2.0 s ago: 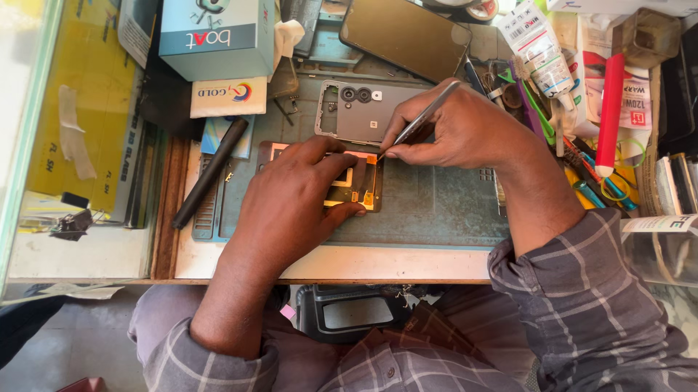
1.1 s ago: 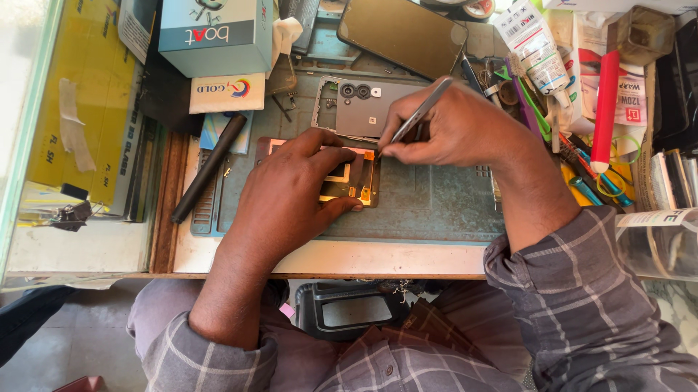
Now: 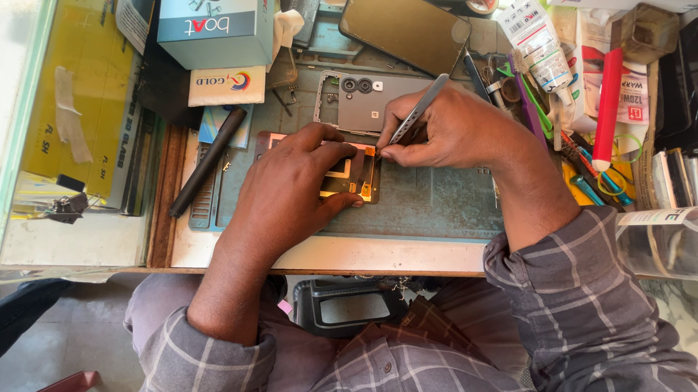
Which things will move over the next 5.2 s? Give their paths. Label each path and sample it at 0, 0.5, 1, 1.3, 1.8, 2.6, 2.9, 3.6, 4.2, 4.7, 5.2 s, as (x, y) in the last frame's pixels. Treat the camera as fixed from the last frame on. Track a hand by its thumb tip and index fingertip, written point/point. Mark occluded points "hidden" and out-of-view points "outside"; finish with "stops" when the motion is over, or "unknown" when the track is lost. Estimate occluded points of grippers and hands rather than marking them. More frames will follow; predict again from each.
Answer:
metal tweezers: (416, 113) (420, 110) (413, 123) (413, 124) (409, 131) (409, 130) (407, 139) (396, 98) (433, 59) (386, 101) (388, 100)
phone display panel with orange tape: (318, 167) (317, 167) (317, 167) (317, 167) (317, 166) (317, 166) (325, 172) (301, 167) (309, 161) (315, 163) (317, 165)
left hand: (350, 199)/(352, 151) (352, 202)/(353, 149) (353, 202)/(351, 149) (351, 202)/(352, 148) (349, 201)/(351, 150) (350, 201)/(349, 154) (362, 210)/(358, 166) (367, 164)/(353, 160) (368, 184)/(346, 172) (360, 216)/(366, 152) (358, 205)/(365, 147)
right hand: (390, 156)/(390, 148) (390, 155)/(391, 147) (388, 170)/(388, 160) (387, 171)/(387, 160) (388, 177)/(386, 168) (391, 179)/(390, 167) (391, 184)/(392, 175) (365, 152)/(373, 149) (423, 94)/(423, 116) (361, 128)/(385, 121) (366, 130)/(395, 131)

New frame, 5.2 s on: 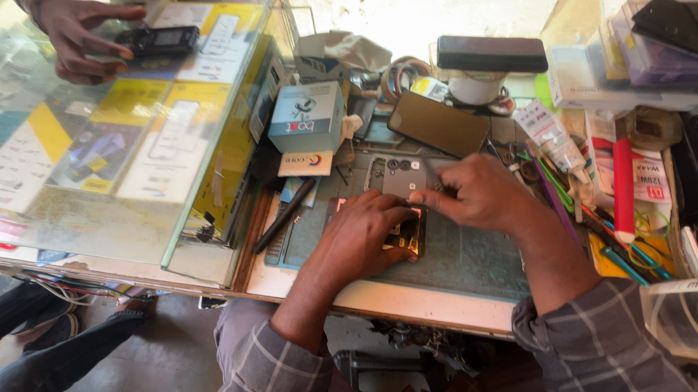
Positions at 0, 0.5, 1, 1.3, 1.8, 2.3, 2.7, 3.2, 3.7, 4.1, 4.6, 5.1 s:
metal tweezers: (433, 181) (464, 184) (466, 191) (468, 187) (471, 186) (468, 188) (467, 189) (456, 181) (446, 216) (450, 216) (453, 216) (446, 210)
phone display panel with orange tape: (377, 226) (381, 229) (388, 232) (399, 243) (396, 242) stops
left hand: (408, 260)/(415, 214) (407, 261)/(419, 219) (405, 258)/(412, 223) (416, 272)/(424, 229) (418, 272)/(430, 240) (417, 273)/(418, 253) (417, 272)/(417, 255) (422, 260)/(419, 251) (427, 257)/(426, 249) (418, 252)/(418, 243) (430, 283)/(440, 263) (429, 288)/(438, 268)
right hand: (416, 202)/(439, 204) (439, 211)/(441, 212) (442, 217)/(440, 212) (442, 214)/(441, 210) (449, 213)/(448, 208) (448, 214)/(447, 209) (445, 216)/(444, 209) (441, 195)/(445, 210) (450, 237)/(443, 227) (459, 236)/(442, 232) (461, 235)/(446, 231) (439, 224)/(438, 219)

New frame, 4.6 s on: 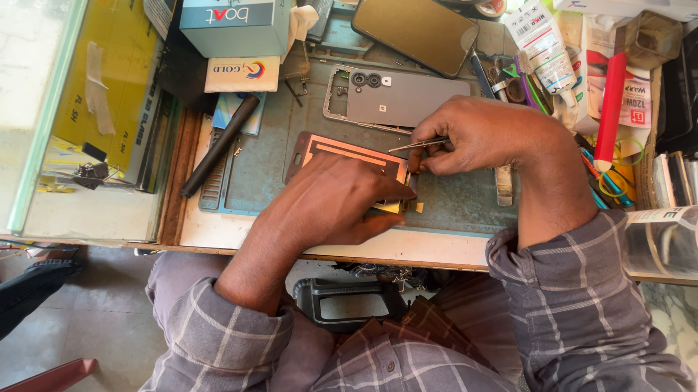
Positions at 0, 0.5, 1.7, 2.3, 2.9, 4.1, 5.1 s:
metal tweezers: (423, 143) (417, 135) (427, 97) (433, 109) stops
left hand: (396, 225)/(408, 201) (394, 229)/(405, 206) (400, 251)/(411, 204) (416, 285)/(400, 205) (401, 272)/(397, 212) (399, 277)/(395, 218) (401, 274)/(394, 218)
right hand: (432, 166)/(414, 161) (409, 153)/(406, 146) (418, 131)/(416, 111) (408, 146)/(421, 135) (415, 158)/(418, 144) (412, 151)/(417, 144) (415, 154)/(417, 151)

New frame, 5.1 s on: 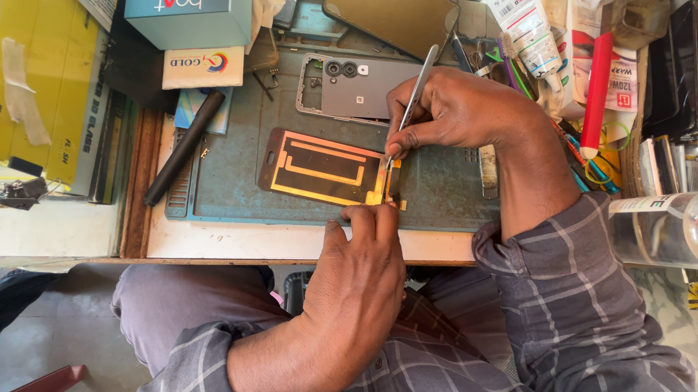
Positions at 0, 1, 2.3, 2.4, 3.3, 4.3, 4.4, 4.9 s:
metal tweezers: (413, 102) (412, 101) (410, 93) (413, 88) (419, 101) (425, 102) (428, 98) (426, 87)
left hand: (383, 276)/(375, 217) (404, 259)/(390, 207) (378, 175)/(369, 161) (374, 187)/(366, 183) (365, 203)/(356, 191) (376, 174)/(369, 170) (370, 169)/(364, 171) (365, 152)/(348, 160)
right hand: (395, 147)/(397, 145) (394, 146)/(396, 142) (387, 138)/(398, 135) (385, 137)/(398, 132) (399, 160)/(390, 152) (399, 159)/(391, 143) (399, 157)/(390, 137) (397, 131)/(400, 108)

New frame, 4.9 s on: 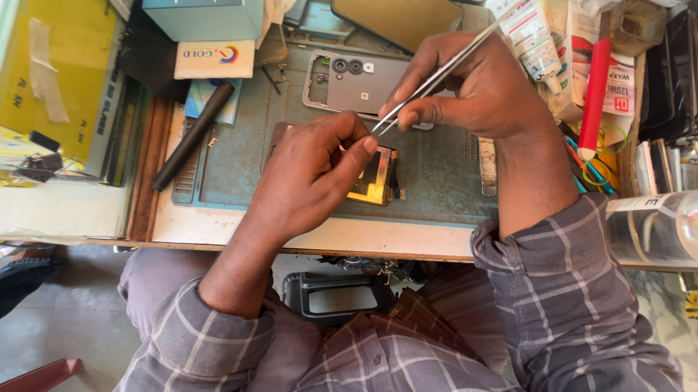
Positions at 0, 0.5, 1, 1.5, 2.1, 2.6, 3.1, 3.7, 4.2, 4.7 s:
metal tweezers: (435, 79) (434, 82) (448, 63) (417, 72) (405, 93) (404, 97) (404, 94) (403, 99) (409, 67) (413, 71)
left hand: (374, 141)/(357, 149) (367, 145)/(355, 155) (376, 278)/(364, 250) (366, 197)/(362, 164) (367, 196)/(365, 168) (368, 196)/(366, 166) (365, 195)/(365, 169) (366, 195)/(364, 167) (162, 145)/(95, 105) (88, 49)/(17, 33)
right hand: (406, 122)/(409, 100) (403, 126)/(405, 106) (415, 105)/(422, 94) (385, 118)/(399, 114) (387, 142)/(385, 131) (388, 144)/(386, 134) (389, 141)/(387, 134) (391, 143)/(388, 139) (371, 102)/(396, 93) (375, 96)/(394, 92)

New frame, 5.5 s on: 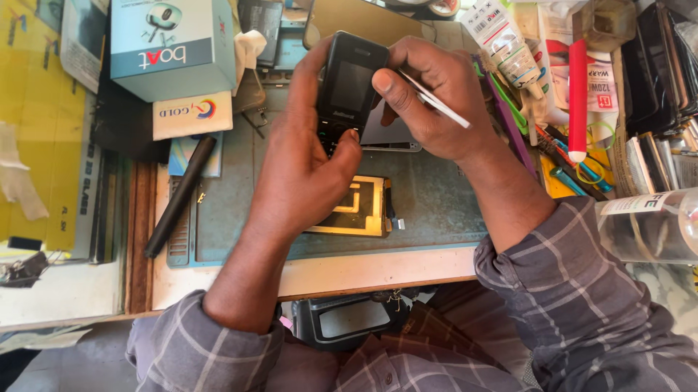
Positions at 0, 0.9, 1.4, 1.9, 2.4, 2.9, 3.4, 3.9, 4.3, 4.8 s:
metal tweezers: (426, 95) (411, 94) (413, 94) (417, 92) (417, 92) (416, 93) (413, 98) stops
black keypad phone: (347, 96) (349, 110) (350, 112) (355, 112) (357, 112) (356, 113) (349, 110) stops
left hand: (343, 138)/(319, 48) (354, 140)/(319, 48) (352, 143)/(322, 55) (342, 136)/(322, 47) (339, 135)/(321, 47) (351, 146)/(320, 48) (357, 143)/(319, 41) (353, 148)/(319, 47) (354, 147)/(318, 45) (348, 149)/(317, 49)
right hand: (378, 81)/(386, 88) (369, 87)/(387, 90) (370, 86)/(388, 90) (372, 81)/(385, 82) (373, 78)/(387, 79) (370, 83)/(385, 85) (371, 92)/(389, 96) (368, 91)/(387, 96) stops

